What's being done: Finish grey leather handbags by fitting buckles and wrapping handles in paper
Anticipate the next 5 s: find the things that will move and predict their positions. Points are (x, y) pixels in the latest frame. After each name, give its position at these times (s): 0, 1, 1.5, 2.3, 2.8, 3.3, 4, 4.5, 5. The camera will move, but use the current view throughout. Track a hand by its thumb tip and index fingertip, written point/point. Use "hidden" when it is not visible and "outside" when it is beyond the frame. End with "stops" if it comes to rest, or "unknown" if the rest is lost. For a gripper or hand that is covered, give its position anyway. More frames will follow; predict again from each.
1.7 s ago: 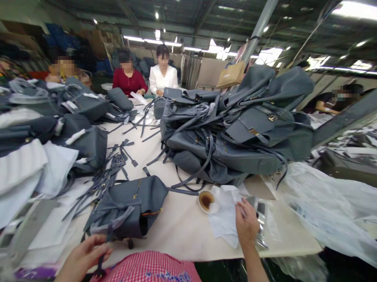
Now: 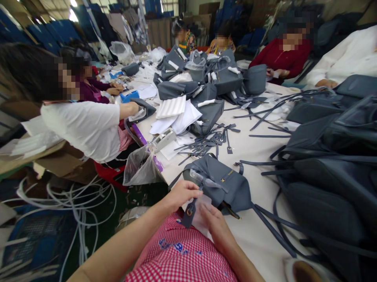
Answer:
grey leather handbag: (219, 184) (220, 184) (220, 184) (220, 184) (220, 184) (220, 184) (220, 184) (228, 165) (233, 164)
white tissue paper sheet: (201, 215) (187, 214) (180, 221) (183, 216) (182, 214) (185, 215) (190, 207) (211, 180) (209, 183)
left hand: (202, 194)/(200, 196) (181, 212)/(182, 211) (173, 215)/(177, 209) (172, 221)/(181, 202) (178, 217)/(180, 204) (178, 214)/(185, 211) (191, 202)/(192, 206) (214, 177)/(213, 178) (216, 181)/(210, 181)
right hand: (200, 205)/(196, 202) (195, 203)/(188, 201) (187, 197)/(189, 196) (187, 195)/(191, 189) (188, 195)/(190, 192) (192, 192)/(192, 190) (193, 192)/(192, 186) (216, 175)/(214, 172) (215, 178)/(214, 175)

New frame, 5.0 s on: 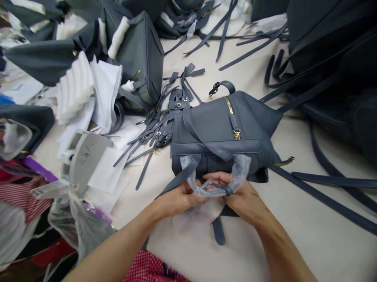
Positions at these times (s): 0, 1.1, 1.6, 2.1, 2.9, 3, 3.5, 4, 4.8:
grey leather handbag: (221, 137) (201, 188) stops
white tissue paper sheet: (200, 213) outside outside (234, 273) outside (198, 273) (198, 281) (195, 264) (193, 265)
left hand: (212, 198)/(201, 204) (229, 264)/(229, 260) (237, 261)/(232, 250) (211, 227)/(231, 246) (215, 239)/(215, 238) (212, 232)/(206, 228) (203, 242)/(210, 253) (216, 251)/(215, 228) (214, 276)/(199, 228)
right hand: (207, 190)/(202, 181) outside/(238, 280) outside/(245, 261) outside/(228, 254) (206, 262)/(215, 244) (200, 252)/(210, 239) (205, 260)/(208, 240) (206, 247)/(214, 234) (206, 224)/(214, 199)

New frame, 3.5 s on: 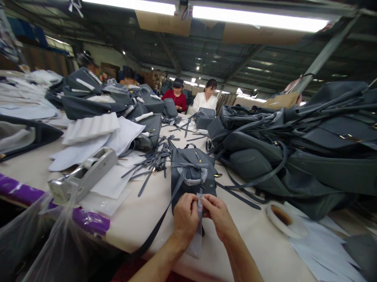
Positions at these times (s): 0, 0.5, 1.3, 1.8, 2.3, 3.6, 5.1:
white tissue paper sheet: (196, 231) (193, 224) (192, 225) (192, 223) (191, 222) stops
left hand: (196, 202)/(201, 205) (203, 201)/(200, 199) (204, 200)/(193, 197) (202, 202)/(199, 201) (203, 201)/(199, 202) (205, 203)/(200, 203) (196, 202)/(193, 202)
right hand: (200, 198)/(199, 202) (199, 196)/(201, 200) (197, 192)/(198, 185) (204, 192)/(203, 185) (236, 211)/(240, 218) unknown

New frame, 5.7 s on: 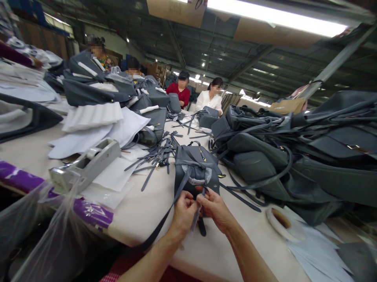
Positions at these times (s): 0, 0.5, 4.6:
white tissue paper sheet: (195, 218) (193, 225) hidden
left hand: (202, 201)/(192, 199) (204, 213)/(202, 206) unknown
right hand: (201, 194)/(197, 190) (202, 199)/(199, 196) (234, 172)/(231, 175)

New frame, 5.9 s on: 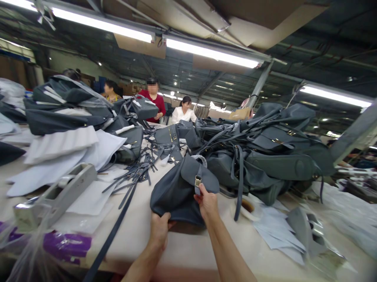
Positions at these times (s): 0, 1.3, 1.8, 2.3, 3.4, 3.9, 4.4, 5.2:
grey leather handbag with gold buckle: (183, 192) (209, 219) (212, 223) (212, 221) (214, 224) (213, 224) (211, 219) (209, 213)
left hand: (171, 213)/(164, 201) (193, 236)/(204, 234) (211, 258)/(210, 259) (213, 266)/(206, 273) (205, 259)/(199, 260) (209, 280)/outside (215, 259)/(203, 270) (229, 253)/(217, 265)

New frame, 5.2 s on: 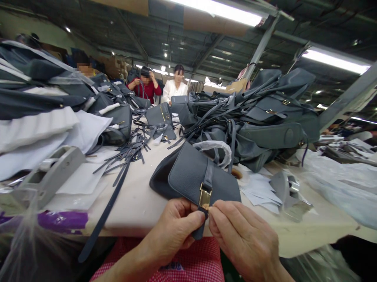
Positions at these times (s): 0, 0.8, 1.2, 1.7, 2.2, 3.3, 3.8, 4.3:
grey leather handbag with gold buckle: (196, 180) (190, 180) (189, 177) (188, 178) (185, 176) (187, 172) (186, 181) (192, 181)
left hand: (213, 211)/(202, 221) (207, 208)/(197, 215) (204, 208)/(195, 211) (200, 214)/(190, 217) (193, 210)/(184, 212) (189, 204)/(182, 207) (186, 207)/(179, 208) (194, 209)/(189, 212)
right hand: (214, 217)/(208, 211) (218, 188)/(208, 191) (210, 210)/(202, 203) (200, 205)/(198, 212) (190, 192)/(192, 201) (191, 190)/(184, 192) (198, 188)/(194, 190) (221, 231)/(224, 243)

